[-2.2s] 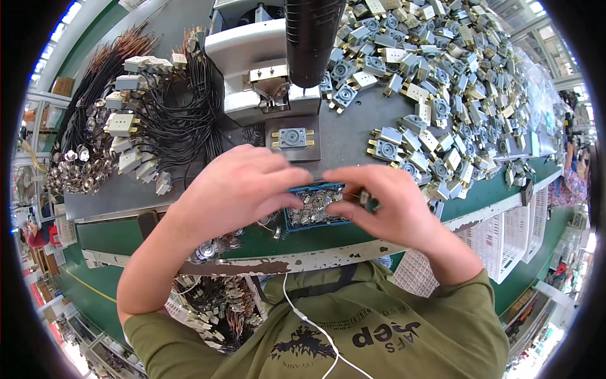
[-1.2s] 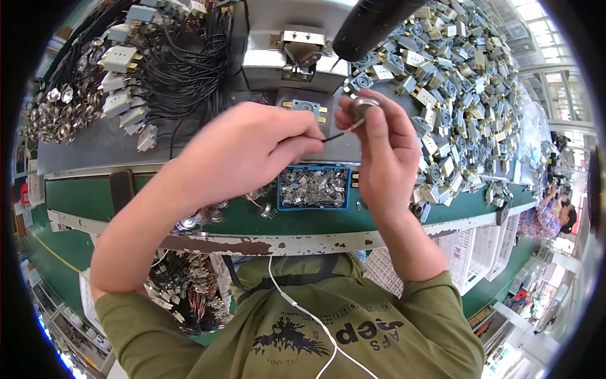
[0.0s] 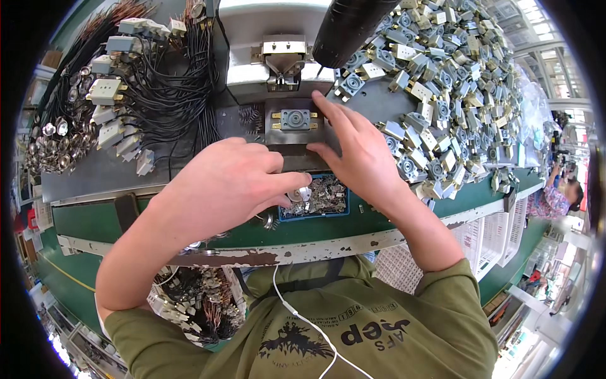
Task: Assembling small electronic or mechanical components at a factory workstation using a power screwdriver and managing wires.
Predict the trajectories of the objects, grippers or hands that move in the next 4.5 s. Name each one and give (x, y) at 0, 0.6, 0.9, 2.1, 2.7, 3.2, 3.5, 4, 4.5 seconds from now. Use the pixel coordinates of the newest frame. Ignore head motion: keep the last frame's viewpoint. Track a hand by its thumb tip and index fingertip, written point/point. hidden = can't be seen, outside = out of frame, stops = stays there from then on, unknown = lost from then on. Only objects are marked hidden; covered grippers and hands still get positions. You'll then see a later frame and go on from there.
black electric screwdriver: (348, 28) (348, 28) (386, 26) outside (412, 23) (407, 29) (393, 37) (360, 44) (433, 74)
metal disc with black wire: (300, 192) (292, 120) (294, 119) (299, 121) (297, 118) stops
left hand: (283, 195)/(302, 177) (280, 130)/(292, 107) (282, 129)/(293, 107) (287, 133)/(294, 112) (288, 131)/(290, 108) (287, 131)/(295, 108) (288, 130)/(296, 107) (285, 127)/(290, 106) (302, 196)/(303, 194)
right hand: (315, 148)/(314, 94) (450, 14)/outside outside outside (322, 9)/(335, 5) (311, 15)/(324, 10) (364, 76)/(376, 58) (275, 29)/outside outside

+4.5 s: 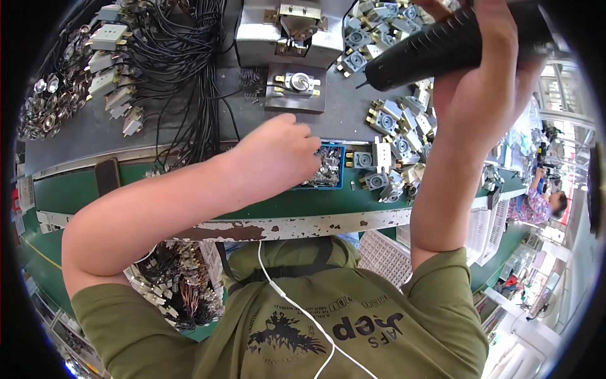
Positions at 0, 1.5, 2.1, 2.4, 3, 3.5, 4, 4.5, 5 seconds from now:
black electric screwdriver: (450, 45) outside outside (464, 21) outside outside outside (457, 18) (399, 8)
gray thermostat housing: (298, 84) (298, 84) (298, 84) (298, 84) (298, 84) (298, 84) (298, 84) (301, 86) (298, 100)
metal disc with black wire: (299, 82) (299, 82) (299, 82) (299, 82) (299, 82) (299, 82) (299, 82) (300, 84) (296, 99)
left hand: (296, 168)/(297, 166) (287, 179)/(291, 172) (283, 115)/(289, 106) (282, 96)/(281, 90) (270, 99)/(272, 89) (274, 101)/(275, 87) (283, 93)/(267, 79) (282, 100)/(286, 77) (273, 117)/(295, 95)

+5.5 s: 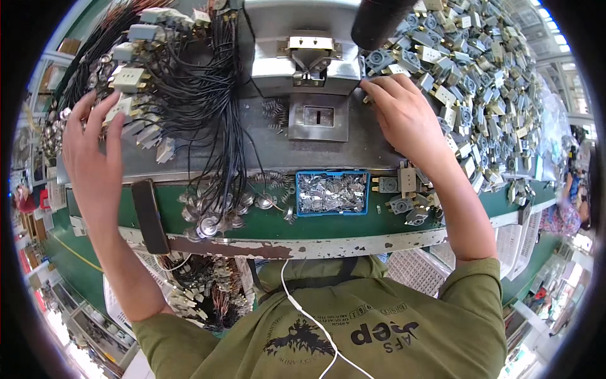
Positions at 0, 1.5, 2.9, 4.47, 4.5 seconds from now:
metal disc with black wire: hidden (258, 204) (310, 203) (367, 161) (365, 159)
left hand: (122, 114)/(120, 99) (226, 127)/(238, 107) (234, 98)/(231, 79) (295, 168)/(306, 154) (294, 168)/(306, 154)
right hand: (382, 105)/(365, 85) (333, 132)/(314, 112) (308, 203)/(288, 185) (355, 175)/(350, 146) (354, 173)/(348, 146)

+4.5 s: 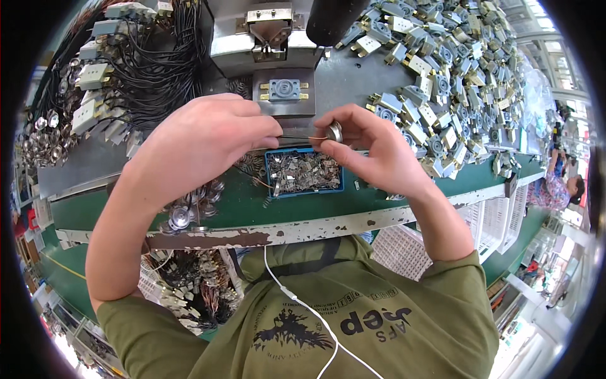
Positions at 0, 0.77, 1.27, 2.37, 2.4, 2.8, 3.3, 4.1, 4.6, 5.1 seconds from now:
black electric screwdriver: (334, 18) (334, 18) (334, 18) (334, 18) (334, 18) outside outside outside outside outside
metal disc with black wire: (335, 132) (318, 98) (296, 129) (286, 87) stops
left hand: (260, 148)/(271, 132) (271, 139)/(272, 123) (254, 142)/(252, 129) (274, 101)/(282, 76) (269, 101)/(280, 77) (273, 103)/(285, 80) (273, 104)/(287, 80) (276, 105)/(291, 83) (273, 104)/(287, 86) (276, 104)/(284, 80)
right hand: (326, 149)/(318, 121) (352, 98)/(332, 78) (304, 149)/(296, 109) (320, 120)/(317, 63) (323, 117)/(321, 59) unknown

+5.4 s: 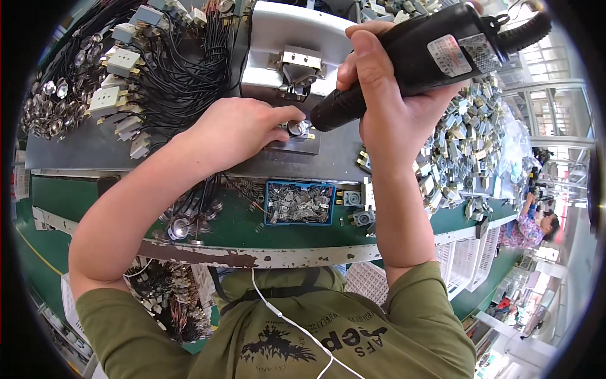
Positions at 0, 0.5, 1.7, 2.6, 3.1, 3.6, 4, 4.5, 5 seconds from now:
black electric screwdriver: (417, 62) (447, 75) (430, 64) (403, 65) (396, 101) (407, 103) (426, 54) (421, 23) (419, 41)
left hand: (283, 139)/(292, 118) (284, 139)/(290, 118) (286, 137)/(290, 118) (282, 135)/(290, 116) (284, 138)/(292, 119) (277, 204)/(279, 202) (292, 210)/(295, 205) (293, 211)/(306, 202) (275, 136)/(276, 130)
right hand: (357, 36)/(374, 27) (396, 29)/(393, 29) (370, 33)/(374, 31) (322, 43)/(365, 16) (358, 70)/(382, 56) (401, 74)/(418, 66) outside outside outside

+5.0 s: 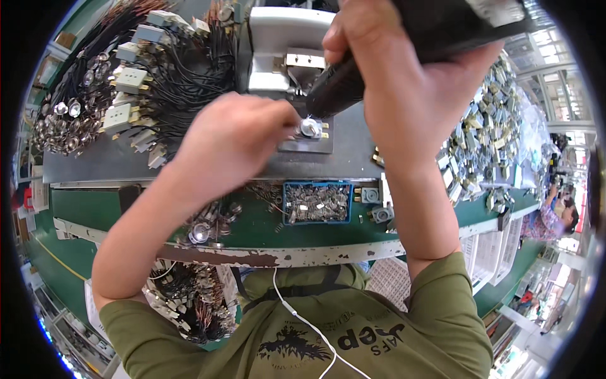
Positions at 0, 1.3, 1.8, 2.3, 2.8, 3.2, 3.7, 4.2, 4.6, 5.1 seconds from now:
black electric screwdriver: (421, 33) (317, 29) (317, 38) (334, 36) (435, 47) (375, 47) stops
gray thermostat housing: (312, 129) (312, 129) (312, 129) (312, 129) (315, 142) (161, 68) (114, 85) (115, 111) stops
metal disc with black wire: (311, 127) (311, 127) (311, 127) (311, 127) (312, 141) hidden hidden hidden hidden hidden
gray thermostat housing: hidden hidden hidden hidden hidden hidden hidden (403, 108) (395, 125) (360, 144)
left hand: (288, 138)/(289, 132) (284, 141)/(283, 134) (291, 139)/(279, 123) (290, 141)/(278, 121) (299, 162)/(314, 143) (157, 89)/(134, 38) (101, 99)/(103, 79) (195, 111)/(201, 91) (187, 149)/(183, 142) (182, 168)/(196, 155)
right hand: outside (260, 29)/outside (252, 48)/outside (262, 48)/outside (382, 20)/outside (427, 104)/(526, 108) (465, 112)/(513, 103) (408, 115)/(402, 98) (412, 118)/(397, 100) (361, 148)/(356, 115)

